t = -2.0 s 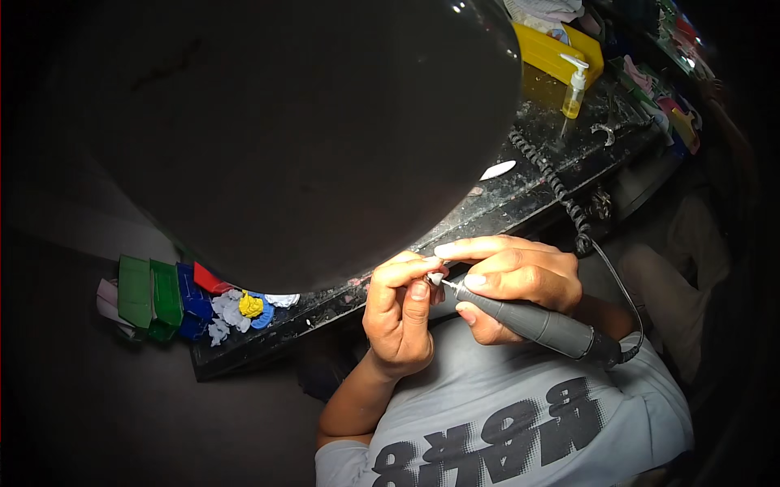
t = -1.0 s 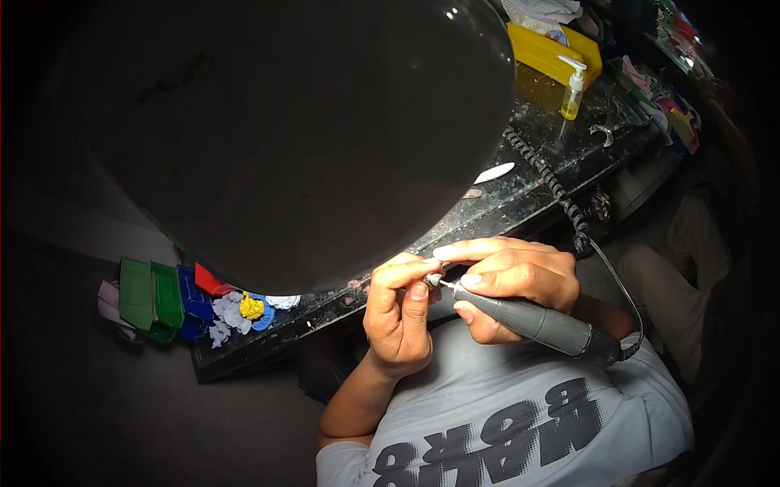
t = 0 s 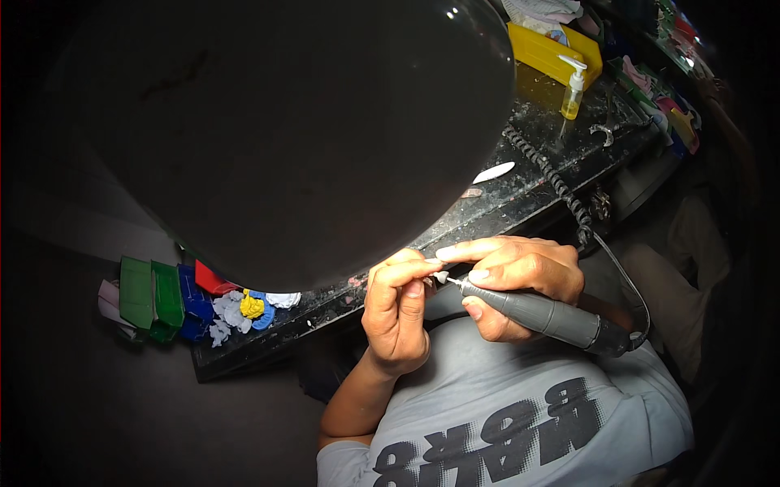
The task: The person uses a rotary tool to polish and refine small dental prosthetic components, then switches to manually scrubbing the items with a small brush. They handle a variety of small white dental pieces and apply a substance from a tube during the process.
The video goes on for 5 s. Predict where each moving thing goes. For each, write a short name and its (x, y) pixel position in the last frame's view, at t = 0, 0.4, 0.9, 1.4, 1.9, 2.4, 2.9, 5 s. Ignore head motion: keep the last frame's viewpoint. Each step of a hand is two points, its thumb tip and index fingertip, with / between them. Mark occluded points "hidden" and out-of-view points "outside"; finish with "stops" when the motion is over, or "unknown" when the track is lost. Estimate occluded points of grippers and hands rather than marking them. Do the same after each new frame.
gray rotary handpiece: (545, 317) (550, 311) (548, 311) (551, 300) (541, 288) (538, 285) (537, 287) (537, 279)
small pink partial denture: (434, 275) (431, 280) (430, 283) (429, 286) (420, 295) stops
left hand: (418, 282)/(427, 264) (423, 287)/(418, 272) (425, 285)/(420, 274) (424, 287)/(414, 278) (392, 276)/(421, 278) stops
right hand: (474, 291)/(486, 274) (475, 299)/(491, 282) (471, 302)/(488, 286) (482, 300)/(492, 282) (474, 309)/(478, 288) (473, 304)/(475, 285) stops

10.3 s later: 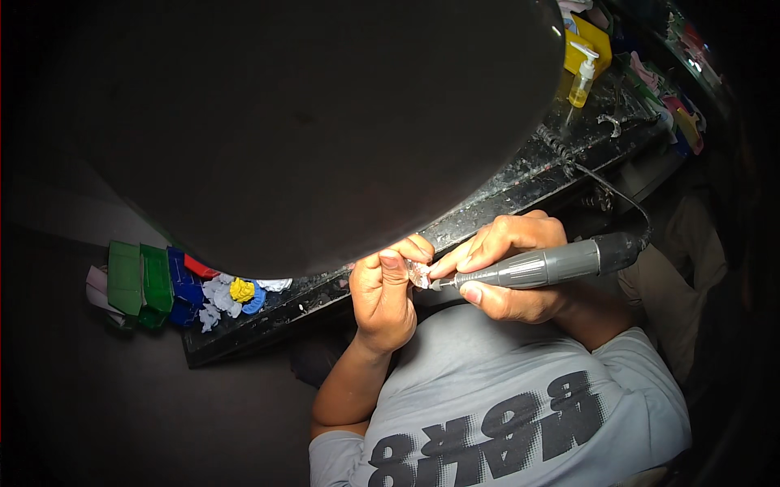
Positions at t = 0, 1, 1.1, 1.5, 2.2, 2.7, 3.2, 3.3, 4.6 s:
gray rotary handpiece: (540, 267) (540, 265) (538, 267) (550, 236) (554, 242) hidden hidden hidden hidden
small pink partial denture: (419, 274) (417, 274) (415, 276) (411, 270) (404, 258) (388, 235) (366, 233) (373, 237) (402, 249)
left hand: (390, 251)/(419, 259) (391, 252)/(416, 259) (389, 254)/(414, 261) (362, 223)/(385, 231) (378, 251)/(406, 238) (387, 241)/(390, 217) (355, 246)/(355, 226) (359, 250)/(366, 226) (384, 256)/(385, 244)
right hand: (469, 291)/(474, 267) (472, 286)/(476, 266) (471, 291)/(477, 273) (490, 244)/(489, 230) (488, 250)/(491, 238) (468, 121)/(501, 115) (473, 119)/(471, 91) (466, 120)/(463, 97) (419, 254)/(417, 243)

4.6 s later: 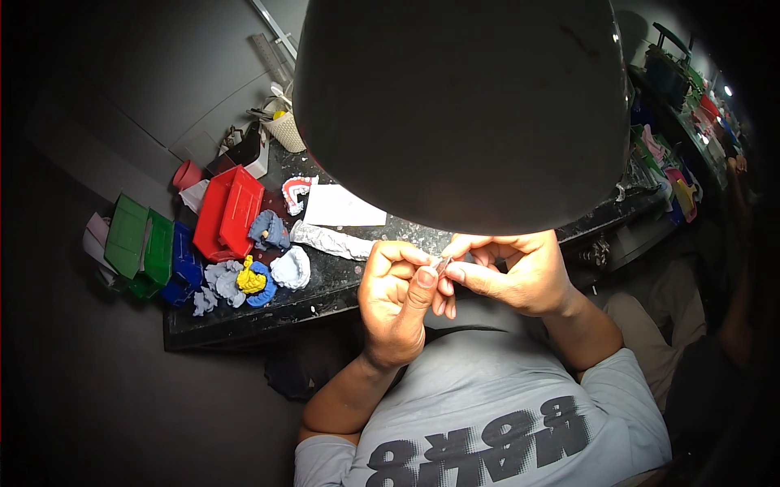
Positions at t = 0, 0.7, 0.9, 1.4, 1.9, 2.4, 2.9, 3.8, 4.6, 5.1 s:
small pink partial denture: (440, 265) (448, 267) (446, 268) (447, 273) (436, 260) (428, 266) (429, 277) hidden hidden (349, 231)
left hand: (424, 269)/(423, 259) (446, 283)/(428, 264) (444, 282)/(428, 265) (447, 288)/(432, 266) (437, 267)/(431, 250) (424, 272)/(426, 252) (426, 290)/(424, 261) (396, 265)/(412, 250) (375, 249)/(388, 237) (343, 233)/(345, 219)
right hand: (454, 272)/(455, 262) (470, 263)/(461, 267) (470, 264)/(461, 268) (468, 267)/(465, 268) (476, 240)/(473, 236) (477, 219)/(481, 211) (497, 213)/(502, 208) (543, 204)/(537, 205) (443, 209)/(447, 195) (416, 232)/(418, 228)

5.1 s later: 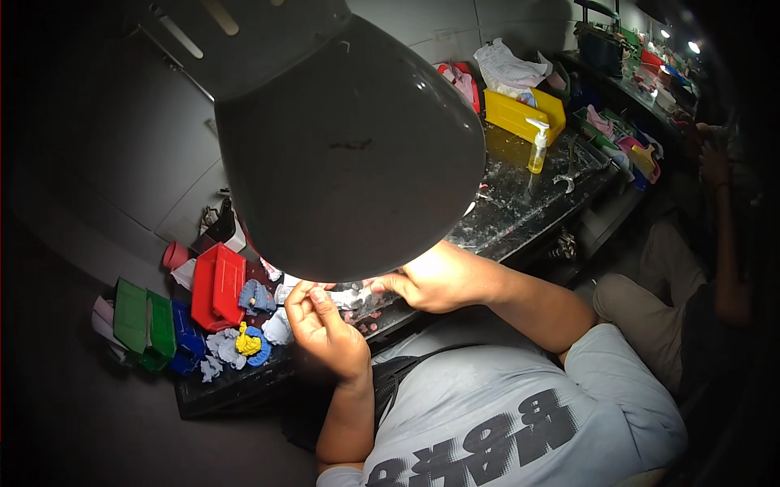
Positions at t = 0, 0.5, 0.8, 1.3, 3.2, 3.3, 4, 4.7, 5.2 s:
small pink partial denture: (319, 287) (344, 285) (349, 288) hidden hidden hidden hidden hidden hidden
metal scalpel: hidden hidden hidden hidden hidden hidden (453, 246) (460, 257) (459, 262)
small white packet: (351, 297) (362, 309) (367, 313) hidden hidden hidden hidden hidden hidden
left hand: (315, 291)/(314, 278) (342, 283)/(336, 276) (351, 287)/(345, 276) (340, 270)/(332, 268) (400, 292)/(400, 294) stops
right hand: (375, 277)/(376, 273) (389, 302)/(385, 289) (389, 311)/(391, 299) (410, 259)/(418, 259) (466, 247)/(462, 242) (466, 247)/(461, 242) (441, 242)/(435, 243) (444, 264)/(427, 266) (445, 271)/(426, 272)

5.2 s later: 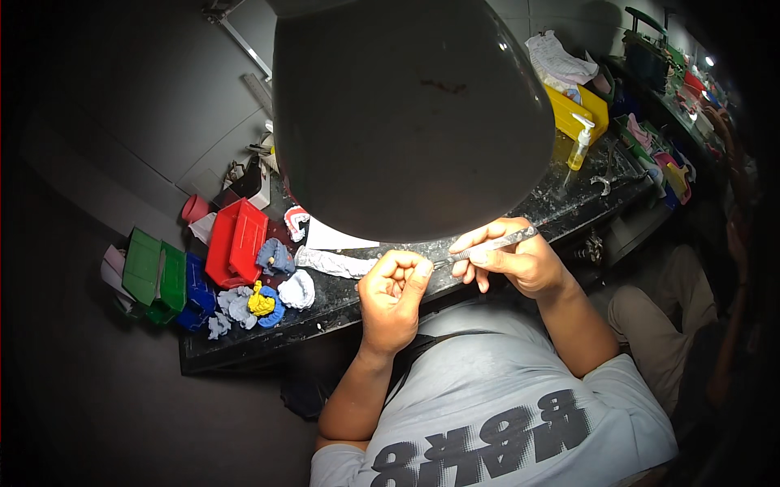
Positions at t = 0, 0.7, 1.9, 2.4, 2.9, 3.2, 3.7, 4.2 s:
small pink partial denture: hidden hidden hidden (385, 307) (384, 306) (403, 277) (401, 285) (417, 303)
metal scalpel: (492, 245) (495, 246) (433, 287) (448, 303) (437, 318) (458, 303) (531, 287) (527, 308)
small white packet: hidden hidden (407, 297) (410, 260) stops
left hand: (425, 264)/(425, 266) (427, 265)/(427, 268) (335, 278)/(371, 263) (313, 294)/(367, 272) (313, 271)/(355, 277) (376, 272)/(389, 257) (397, 288)/(395, 278) (409, 302)/(410, 292)
right hand: (478, 252)/(457, 250) (478, 255)/(458, 250) (413, 285)/(414, 272) (411, 310)/(411, 286) (405, 320)/(402, 300) (427, 292)/(421, 277) (473, 273)/(465, 243) (475, 325)/(478, 299)

